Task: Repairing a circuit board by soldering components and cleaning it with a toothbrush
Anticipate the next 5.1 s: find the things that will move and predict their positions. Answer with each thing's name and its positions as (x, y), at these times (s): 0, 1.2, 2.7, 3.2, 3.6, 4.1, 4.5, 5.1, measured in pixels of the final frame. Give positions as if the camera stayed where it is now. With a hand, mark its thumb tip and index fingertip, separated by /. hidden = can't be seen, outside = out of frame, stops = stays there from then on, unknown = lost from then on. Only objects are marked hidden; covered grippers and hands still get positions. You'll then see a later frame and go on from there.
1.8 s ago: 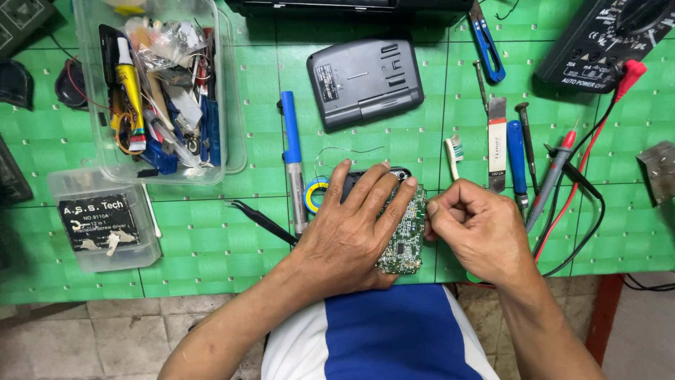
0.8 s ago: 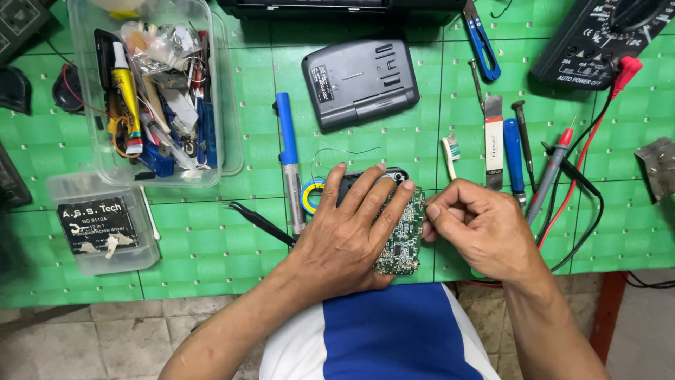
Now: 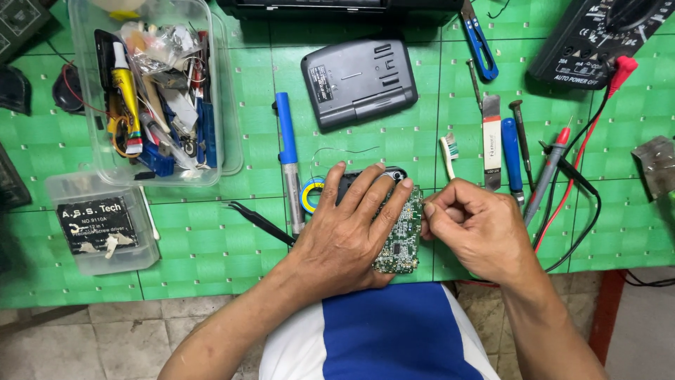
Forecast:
small green-handled blade: hidden hidden (468, 277) (453, 249) (442, 227) (427, 200) (444, 196) (430, 211)
right hand: (427, 206)/(431, 220) (428, 208)/(437, 224) (430, 209)/(434, 222) (430, 206)/(434, 222) (426, 204)/(429, 217) (428, 206)/(428, 212) (450, 200)/(449, 198) (444, 212)/(443, 206)

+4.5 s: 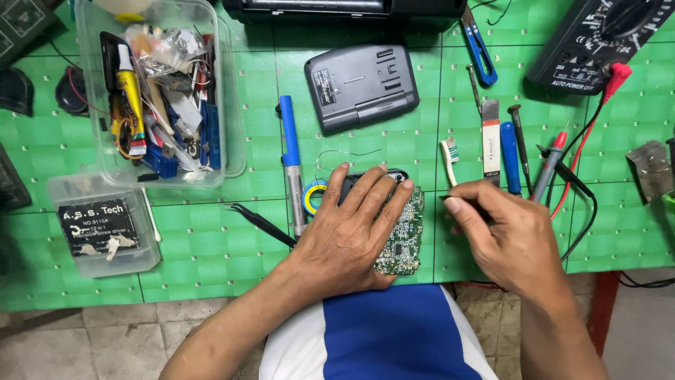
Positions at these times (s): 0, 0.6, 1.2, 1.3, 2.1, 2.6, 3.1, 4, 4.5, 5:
white and teal toothbrush: (452, 179) (452, 179) (480, 170) (494, 182) (455, 212) (473, 204) (460, 206) stops
small green-handled blade: (445, 198) (427, 213) (442, 228) stops
green soldering iron: hidden outside outside outside outside outside outside outside (658, 216) (626, 225)
solder wire on yellow spool: (313, 198) (313, 198) (313, 198) (313, 198) (313, 198) (313, 198) (313, 198) (335, 172) (347, 157) (368, 172)
left hand: (392, 276)/(409, 184) (404, 273)/(412, 189) (402, 277)/(411, 188) (402, 275)/(411, 186) (403, 273)/(409, 182) (396, 275)/(407, 181) (406, 297)/(407, 178) (387, 240)/(375, 204) (356, 176)/(348, 146) (373, 184)/(370, 179)
right hand: (452, 202)/(450, 200) (445, 214)/(444, 207) (488, 177)/(493, 176) (507, 187)/(502, 183) (457, 218)/(455, 208) (481, 212)/(482, 202) (529, 211)/(533, 205) outside/(644, 217) unknown

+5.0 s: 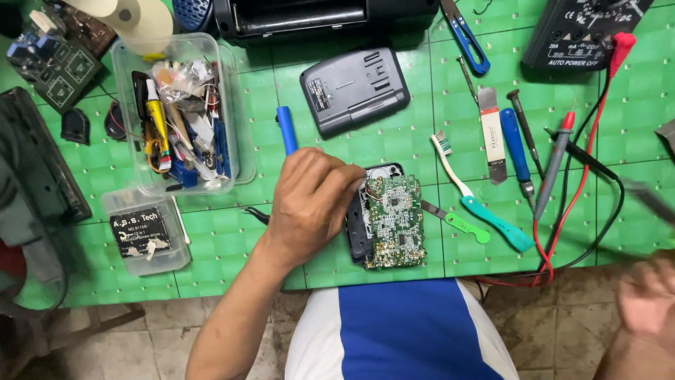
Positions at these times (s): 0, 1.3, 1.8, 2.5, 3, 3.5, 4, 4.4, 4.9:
green soldering iron: (656, 205) (538, 260) (513, 256) (524, 238) (529, 220) (540, 213) (537, 225) stops
left hand: (361, 176)/(359, 173) (385, 206)/(383, 207) (384, 206)/(377, 207) (381, 198)/(374, 202) (390, 189)/(393, 187) (397, 189)/(400, 188) (402, 194)/(402, 193) stops
right hand: outside (557, 267)/(570, 253) (556, 264)/(571, 251) (568, 263)/(576, 242) (570, 255)/(560, 245) (570, 231)/(553, 238) (560, 232)/(551, 243) (561, 229)/(549, 235) (563, 224)/(549, 235)

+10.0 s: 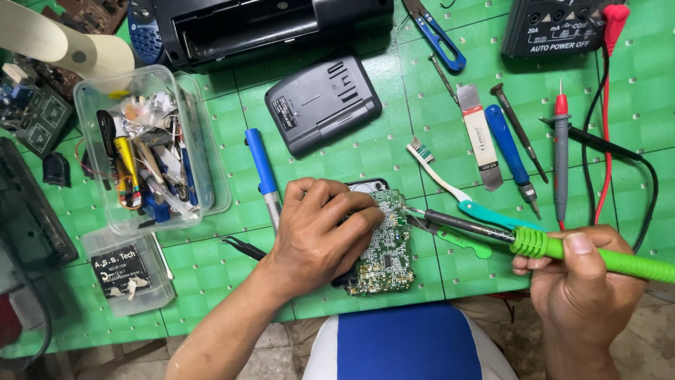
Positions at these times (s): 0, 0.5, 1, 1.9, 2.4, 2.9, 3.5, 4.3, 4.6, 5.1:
right hand: (572, 240)/(559, 249) (576, 242)/(564, 250) (571, 243)/(559, 251) (570, 243)/(558, 251) (571, 242)/(560, 251) (570, 243)/(558, 250) (570, 246)/(560, 251) (566, 251)/(556, 251) stops

